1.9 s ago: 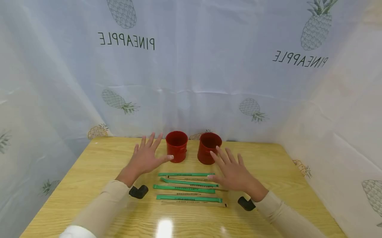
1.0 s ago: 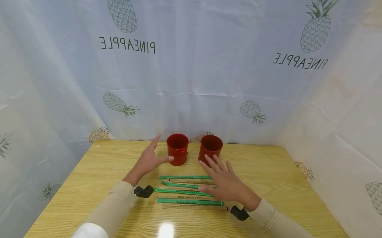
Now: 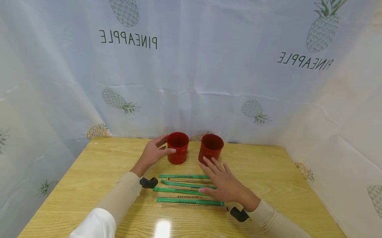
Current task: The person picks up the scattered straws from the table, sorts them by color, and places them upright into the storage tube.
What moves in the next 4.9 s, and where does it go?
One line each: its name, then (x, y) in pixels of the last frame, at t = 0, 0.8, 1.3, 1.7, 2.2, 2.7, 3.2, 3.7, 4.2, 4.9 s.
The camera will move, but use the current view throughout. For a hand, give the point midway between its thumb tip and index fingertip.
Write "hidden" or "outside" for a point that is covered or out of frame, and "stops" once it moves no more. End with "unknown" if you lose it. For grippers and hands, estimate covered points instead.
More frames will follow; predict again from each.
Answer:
green wrapped straw: (187, 177) (187, 177) (187, 177) (187, 177) (187, 177) (187, 177) (187, 176) (188, 175) (188, 175) (189, 169)

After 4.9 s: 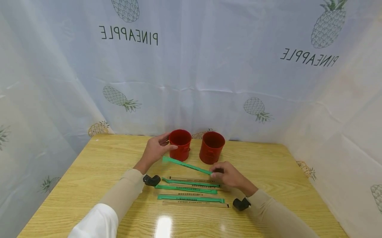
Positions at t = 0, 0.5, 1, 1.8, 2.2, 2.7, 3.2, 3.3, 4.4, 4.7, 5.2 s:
green wrapped straw: (190, 167) (192, 147) (187, 138) (185, 111) (185, 115) (177, 119) (170, 135) stops
right hand: (210, 177) (204, 170) (197, 161) (184, 138) (180, 136) (176, 138) (176, 139) (177, 138) (207, 181) (207, 184) (206, 186)

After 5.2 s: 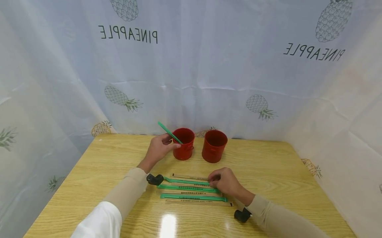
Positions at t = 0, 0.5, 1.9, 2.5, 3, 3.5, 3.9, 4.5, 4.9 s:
green wrapped straw with bent tip: (193, 182) (193, 182) (190, 168) (176, 143) (169, 129) (171, 132) (172, 137) stops
right hand: (208, 185) (208, 185) (208, 170) (195, 147) (182, 136) (182, 140) (187, 146) (204, 181) (206, 191)

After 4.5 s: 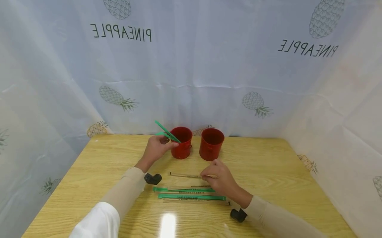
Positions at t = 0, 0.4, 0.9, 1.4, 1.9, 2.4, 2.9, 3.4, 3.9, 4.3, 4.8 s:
green wrapped straw: (185, 190) (185, 190) (185, 189) (185, 191) (187, 182) (191, 160) (188, 124) (175, 114) (173, 120) (167, 126) (168, 134)
right hand: (201, 179) (203, 189) (205, 191) (207, 191) (213, 182) (215, 165) (201, 146) (182, 136) (179, 139) (179, 141) (185, 148)

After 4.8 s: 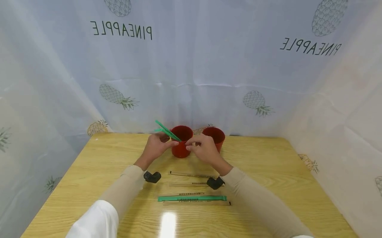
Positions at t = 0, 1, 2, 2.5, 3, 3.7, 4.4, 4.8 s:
green wrapped straw: (192, 198) (192, 199) (191, 198) (188, 180) (184, 134) (180, 119) (170, 133) (170, 133)
right hand: (186, 147) (204, 201) (204, 199) (206, 183) (196, 149) (180, 133) (181, 142) (190, 153)

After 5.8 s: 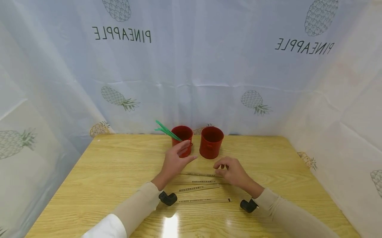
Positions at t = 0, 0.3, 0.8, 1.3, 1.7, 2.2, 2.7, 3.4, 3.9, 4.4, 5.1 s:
brown paper-wrapped straw: (199, 175) (199, 175) (200, 174) (200, 177) (203, 176) (221, 162) (227, 121) (207, 121) (206, 138) stops
left hand: (193, 150) (202, 145) (209, 136) (210, 135) (209, 136) (210, 136) stops
right hand: (215, 172) (218, 176) (218, 178) (220, 178) (224, 176) (247, 162) (227, 141) (211, 138) (216, 139) (219, 174) (216, 184)

